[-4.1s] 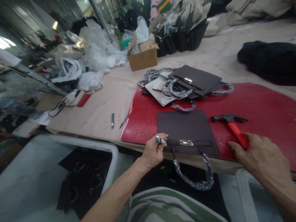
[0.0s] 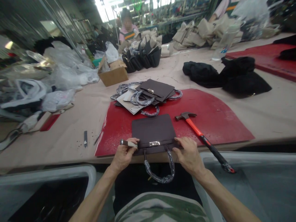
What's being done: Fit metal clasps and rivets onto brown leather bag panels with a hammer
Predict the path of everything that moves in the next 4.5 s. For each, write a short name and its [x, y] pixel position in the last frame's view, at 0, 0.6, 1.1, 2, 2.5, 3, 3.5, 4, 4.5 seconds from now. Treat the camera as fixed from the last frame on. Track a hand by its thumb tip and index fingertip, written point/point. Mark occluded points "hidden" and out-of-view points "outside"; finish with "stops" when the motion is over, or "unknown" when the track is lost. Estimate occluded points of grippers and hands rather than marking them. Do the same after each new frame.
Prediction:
metal punch with pale band: [129, 144] [130, 143] [127, 146] [126, 146] [125, 140] [156, 138] [162, 144] [162, 144] [163, 150]
left hand: [135, 146]/[137, 145] [136, 146]/[138, 144] [135, 146]/[137, 144] [134, 146]/[136, 144] [135, 142]/[136, 140] [164, 141]/[164, 140] [169, 146]/[171, 142] [169, 145]/[171, 141] [167, 147]/[171, 144]

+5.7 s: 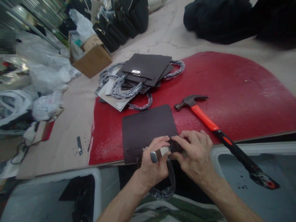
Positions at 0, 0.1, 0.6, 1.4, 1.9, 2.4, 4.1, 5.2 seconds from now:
orange-handled claw hammer: [217, 132] [217, 132] [218, 135] [216, 148] [238, 155] [278, 168] [212, 135] [212, 135]
metal punch with pale band: [160, 154] [160, 153] [163, 151] [170, 146] [169, 148] [169, 144] [63, 150] [66, 153]
left hand: [166, 151]/[171, 147] [166, 151]/[170, 147] [167, 151]/[172, 149] [168, 150]/[173, 148] [168, 151]/[172, 151] [169, 150]/[172, 149] [71, 151]/[70, 155] [125, 160]/[135, 159]
right hand: [174, 147]/[172, 138] [175, 148]/[173, 139] [192, 142]/[195, 131] [199, 130]/[203, 137] unknown

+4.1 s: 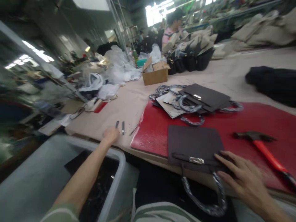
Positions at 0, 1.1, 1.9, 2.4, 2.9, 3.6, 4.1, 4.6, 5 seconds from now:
dark flat metal punch: [123, 128] [123, 128] [123, 128] [123, 128] [121, 127] [168, 144] [181, 144] [180, 148] [182, 149]
left hand: [120, 130]/[116, 132] [171, 159]/[178, 163] [154, 144]/[159, 140] unknown
right hand: [221, 171]/[215, 156] [228, 171]/[217, 172] unknown

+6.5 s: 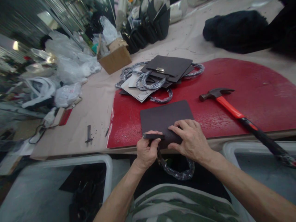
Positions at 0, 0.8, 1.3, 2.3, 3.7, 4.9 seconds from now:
dark flat metal punch: [153, 136] [154, 136] [153, 137] [157, 137] [159, 134] [162, 136]
left hand: [158, 138]/[159, 134] [158, 138]/[159, 135] [158, 139]/[159, 135] [161, 139]/[164, 136] [162, 138]/[165, 135] [164, 139]/[167, 136]

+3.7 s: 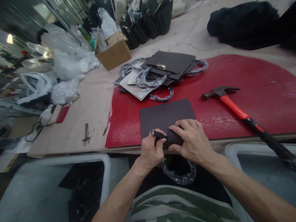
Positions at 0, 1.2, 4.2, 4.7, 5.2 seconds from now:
brown leather bag panel with handle: [168, 121] [168, 121] hidden hidden [164, 125]
dark flat metal punch: [159, 134] [162, 136] hidden hidden [163, 140]

